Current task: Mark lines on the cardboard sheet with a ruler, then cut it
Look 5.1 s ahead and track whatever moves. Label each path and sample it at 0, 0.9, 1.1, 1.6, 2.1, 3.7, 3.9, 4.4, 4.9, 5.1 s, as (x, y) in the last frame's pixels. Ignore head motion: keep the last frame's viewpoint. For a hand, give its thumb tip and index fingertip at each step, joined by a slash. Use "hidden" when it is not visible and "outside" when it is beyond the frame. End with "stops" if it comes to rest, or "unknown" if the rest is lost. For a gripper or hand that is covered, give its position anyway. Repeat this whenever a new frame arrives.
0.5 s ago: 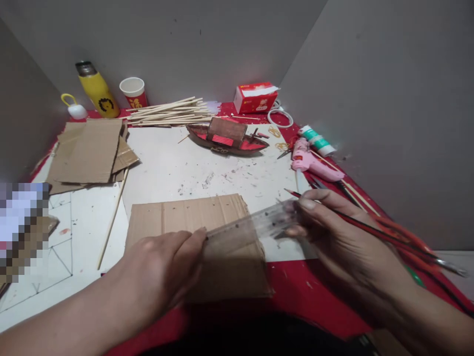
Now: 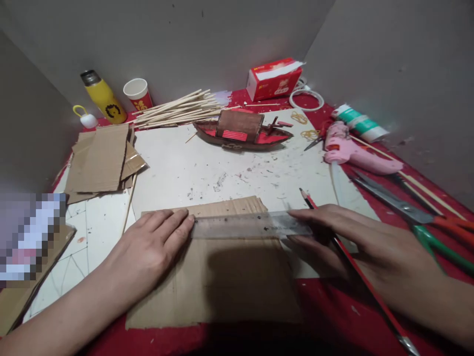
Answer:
clear plastic ruler: (248, 224) (222, 219) (221, 218) (224, 219) (222, 219) (211, 224) (206, 223) (205, 222) (204, 223) (202, 224)
red pencil: (352, 265) (318, 241) (314, 238) (319, 241) (318, 245) (309, 252) (310, 256) (308, 256) (308, 261) (305, 262)
left hand: (174, 236)/(193, 220) (208, 298)/(202, 231) (210, 303)/(202, 233) (211, 306)/(206, 232) (212, 303)/(203, 234) (207, 300)/(196, 233) (199, 293)/(195, 232) (209, 299)/(203, 233) (204, 299)/(202, 236) (200, 298)/(201, 238)
right hand: (297, 235)/(281, 218) (284, 223)/(266, 212) (283, 223)/(263, 208) (287, 224)/(266, 211) (291, 223)/(273, 216) (286, 238)/(258, 224) (287, 242)/(258, 225) (280, 241)/(254, 222) (278, 246)/(257, 224) (277, 246)/(256, 225)

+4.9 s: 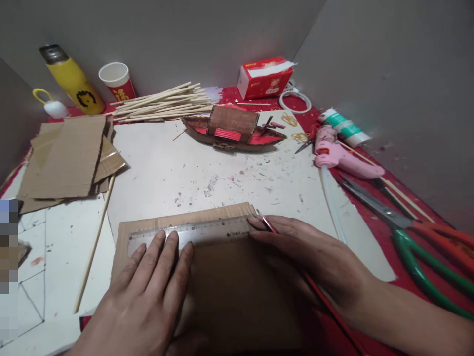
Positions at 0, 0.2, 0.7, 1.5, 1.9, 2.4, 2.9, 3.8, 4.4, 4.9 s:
red pencil: (308, 280) (306, 282) (298, 276) (291, 266) (299, 274) (307, 264) (317, 249) (163, 184) (165, 181) (180, 181)
left hand: (192, 324)/(190, 251) (187, 324)/(189, 254) (195, 326)/(189, 250) (201, 342)/(191, 251) (198, 329)/(191, 247) (195, 328)/(192, 248) (197, 331)/(193, 251) (207, 339)/(193, 250) (199, 330)/(193, 250) (193, 322)/(192, 249)

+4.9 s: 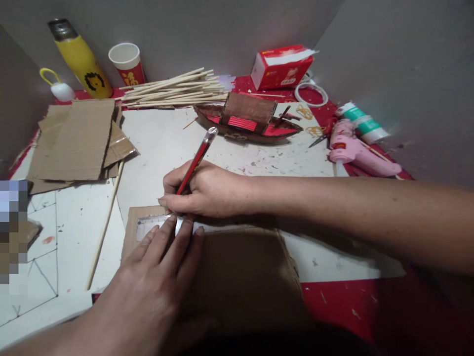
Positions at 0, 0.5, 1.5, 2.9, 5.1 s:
cardboard sheet with pencil marks: (209, 267) (209, 267) (209, 267) (209, 267) (207, 277)
clear plastic ruler: (200, 223) (200, 223) (199, 223) (197, 222) (215, 249)
red pencil: (194, 166) (207, 162) (245, 160) (328, 161) hidden
left hand: (199, 305)/(202, 236) (199, 305)/(202, 236) (199, 301)/(200, 236) (200, 299)/(202, 232) (188, 253)/(173, 208)
right hand: (164, 202)/(180, 208) (177, 200)/(192, 208) (202, 197)/(219, 210) (257, 193)/(276, 206) (353, 339)/(341, 350)

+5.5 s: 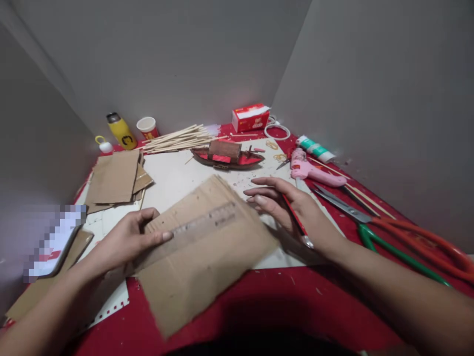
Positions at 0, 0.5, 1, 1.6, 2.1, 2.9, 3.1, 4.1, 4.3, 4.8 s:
cardboard sheet with pencil marks: (201, 247) (220, 228) (222, 248) (226, 254) (218, 277) (226, 252) (228, 254) (215, 253) stops
clear plastic ruler: (190, 233) (203, 224) (210, 245) (191, 275) (206, 281) (231, 205) (230, 206) (210, 230) stops
red pencil: (294, 214) (291, 222) (306, 244) (296, 232) (292, 259) (287, 229) (284, 228) (264, 240) (268, 236) (270, 237)
left hand: (175, 233)/(168, 232) (199, 241)/(195, 222) (186, 273)/(164, 231) (176, 306)/(176, 279) (178, 298)/(182, 296) (170, 218)/(167, 210) (172, 218)/(175, 213) (220, 303)/(208, 244) (217, 301)/(207, 243) (225, 307)/(208, 246)
right hand: (252, 197)/(251, 185) (243, 217)/(229, 204) (249, 234)/(230, 217) (244, 231)/(228, 217) (245, 243)/(240, 201) (256, 220)/(245, 206) (254, 219)/(246, 208) (240, 234)/(231, 223) (244, 231)/(233, 219) (251, 233)/(233, 220)

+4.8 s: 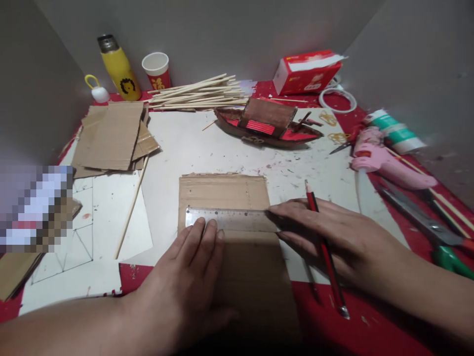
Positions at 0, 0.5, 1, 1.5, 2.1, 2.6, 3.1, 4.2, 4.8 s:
red pencil: (325, 249) (324, 249) (323, 249) (324, 247) (348, 238) (224, 153) (210, 158) (211, 162) (216, 154)
left hand: (236, 314)/(221, 239) (237, 318)/(225, 239) (238, 316)/(225, 235) (238, 315)/(221, 229) (235, 310)/(222, 226) (236, 315)/(225, 234) (238, 311)/(222, 239) stops
right hand: (287, 234)/(266, 215) (291, 236)/(267, 216) (287, 234)/(265, 216) (286, 233)/(267, 215) (326, 229)/(252, 202) (180, 180)/(197, 179) (178, 196)/(193, 200) (180, 200)/(192, 204) (178, 184)/(195, 192)

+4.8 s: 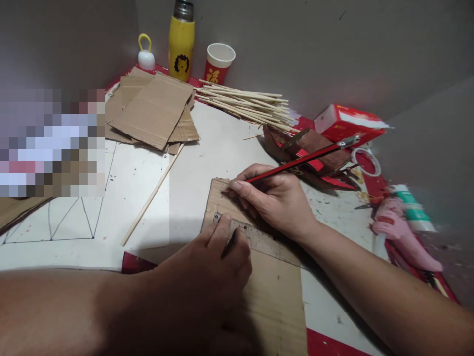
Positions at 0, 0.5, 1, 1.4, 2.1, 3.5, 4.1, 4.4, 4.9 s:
clear plastic ruler: (258, 239) (258, 239) (258, 239) (259, 239) (258, 239) (256, 258) (263, 270) (273, 303) (188, 271)
red pencil: (292, 165) (297, 170) (289, 171) (290, 174) (299, 173) hidden outside outside outside
left hand: (255, 347)/(245, 256) (257, 349)/(245, 255) (259, 345)/(245, 256) (255, 344)/(245, 256) (257, 345)/(246, 255) (244, 344)/(242, 265) (236, 339)/(247, 271) (245, 315)/(232, 321) (198, 285)/(178, 278)
right hand: (228, 181)/(235, 196) (230, 179)/(235, 189) (228, 194)/(232, 204) (228, 196)/(231, 205) (232, 179)/(235, 187) unknown

